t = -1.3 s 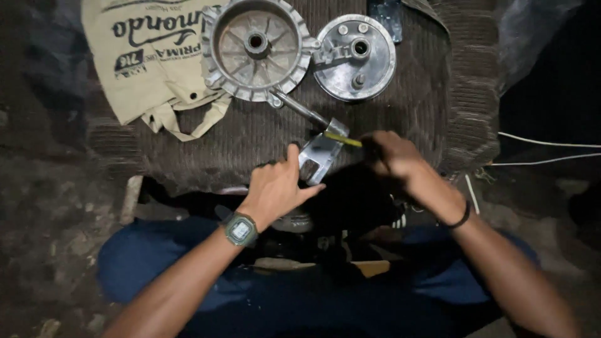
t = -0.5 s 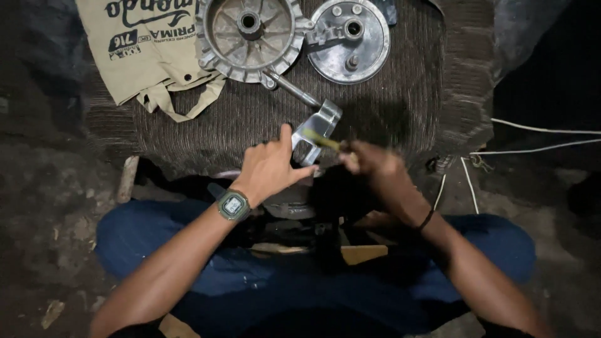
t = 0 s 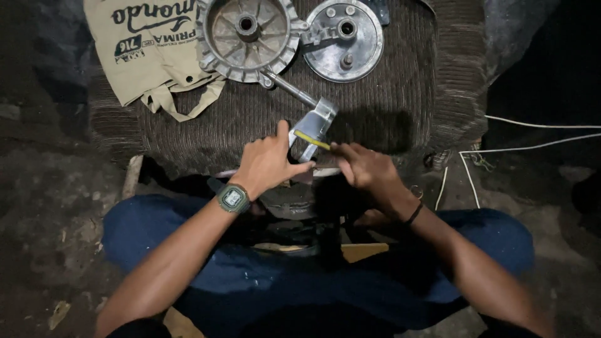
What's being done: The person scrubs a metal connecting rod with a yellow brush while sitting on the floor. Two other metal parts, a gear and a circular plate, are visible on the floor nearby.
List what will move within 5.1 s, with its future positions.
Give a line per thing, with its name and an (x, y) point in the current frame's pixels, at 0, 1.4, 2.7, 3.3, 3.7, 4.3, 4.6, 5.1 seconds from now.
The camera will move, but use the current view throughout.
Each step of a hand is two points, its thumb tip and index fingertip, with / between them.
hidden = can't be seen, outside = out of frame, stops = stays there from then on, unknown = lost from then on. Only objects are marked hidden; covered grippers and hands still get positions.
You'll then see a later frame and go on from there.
yellow brush: (328, 146) (333, 137) (326, 153) (326, 151) (344, 133) (341, 138) (338, 141) (333, 146)
right hand: (340, 162)/(340, 144) (349, 156)/(341, 143) (346, 165)/(341, 157) (341, 167)/(335, 156) (357, 157)/(352, 142) (354, 160)/(346, 148) (350, 164)/(345, 151) (347, 166)/(343, 154)

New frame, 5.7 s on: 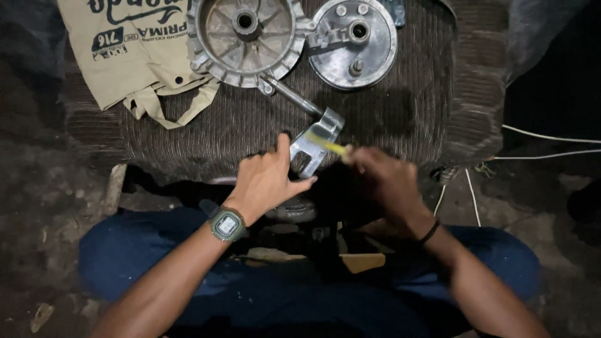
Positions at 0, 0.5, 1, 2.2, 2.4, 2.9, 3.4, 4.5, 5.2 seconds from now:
yellow brush: (342, 150) (332, 166) (342, 155) (341, 160) (344, 155) (333, 168) (326, 173) (343, 149) (324, 163)
right hand: (353, 172)/(350, 164) (356, 179)/(348, 170) (359, 171)/(354, 166) (358, 177)/(351, 168) (355, 174)/(350, 166) (348, 187)/(339, 176) (334, 185)/(320, 163) (341, 170)/(343, 155) (338, 180)/(330, 162)

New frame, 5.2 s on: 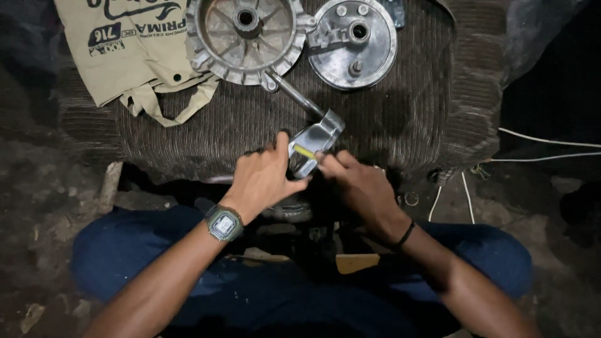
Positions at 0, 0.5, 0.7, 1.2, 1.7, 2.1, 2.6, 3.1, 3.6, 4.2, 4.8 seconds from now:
yellow brush: (323, 161) (338, 148) (338, 141) (321, 161) (339, 146) (323, 162) (332, 156) (321, 168) (338, 152) stops
right hand: (336, 178)/(328, 160) (332, 164)/(333, 150) (337, 160)/(338, 151) (330, 174)/(324, 159) (334, 164)/(335, 151) (334, 179)/(328, 163) (330, 173)/(332, 162) (330, 183)/(323, 171) (343, 172)/(337, 151) (337, 172)/(330, 162) (338, 173)/(335, 157)

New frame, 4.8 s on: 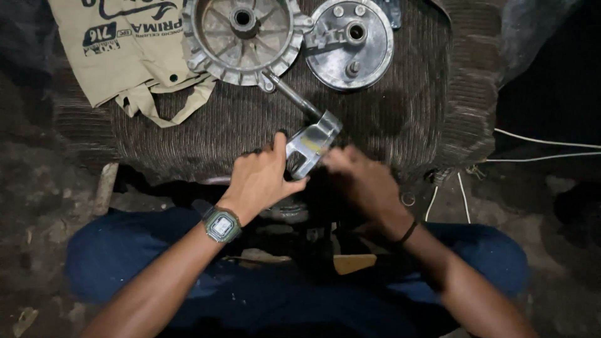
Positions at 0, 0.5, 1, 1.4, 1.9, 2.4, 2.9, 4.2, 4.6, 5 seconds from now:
yellow brush: (333, 155) (337, 143) (320, 159) (335, 140) (317, 162) (335, 149) (337, 143) (334, 152) (340, 154) (348, 159)
right hand: (336, 174)/(333, 157) (338, 168)/(338, 152) (326, 173)/(323, 158) (335, 162)/(335, 150) (317, 174)/(316, 161) (331, 165)/(337, 156) (337, 164)/(343, 153) (333, 174)/(335, 160) (323, 163)/(335, 158) (318, 155)/(332, 156)

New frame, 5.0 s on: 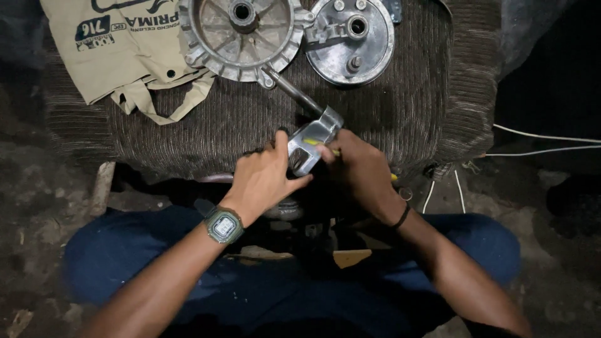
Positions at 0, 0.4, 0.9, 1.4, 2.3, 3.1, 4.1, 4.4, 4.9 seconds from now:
yellow brush: (347, 158) (350, 144) (339, 163) (350, 147) (350, 149) (337, 167) (344, 158) (346, 154) (336, 164)
right hand: (318, 155)/(331, 155) (321, 145)/(334, 140) (309, 154)/(317, 154) (320, 147)/(328, 141) (318, 148)/(326, 135) (314, 157)/(320, 156) (321, 149)/(330, 143) (324, 145)/(331, 140) (308, 159)/(319, 154)

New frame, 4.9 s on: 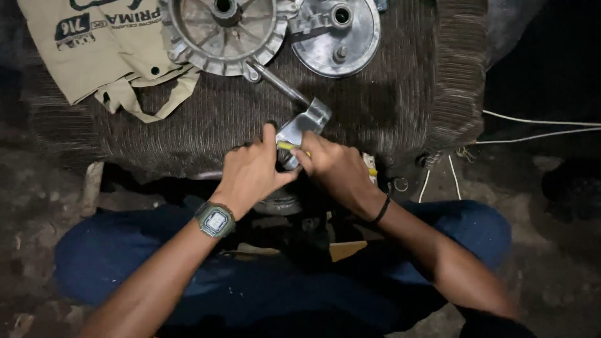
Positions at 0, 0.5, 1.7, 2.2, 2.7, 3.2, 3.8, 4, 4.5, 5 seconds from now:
yellow brush: (325, 158) (339, 143) (339, 146) (336, 145) (338, 142) (325, 159) (335, 153) (342, 144) (327, 160) (341, 143)
right hand: (297, 154)/(308, 149) (316, 138)/(327, 131) (315, 138)/(321, 131) (309, 144)/(317, 134) (311, 143)/(313, 132) (300, 153)/(301, 150) (310, 147)/(315, 137) (315, 143)/(321, 132) (305, 160)/(311, 152) (314, 143)/(319, 133)

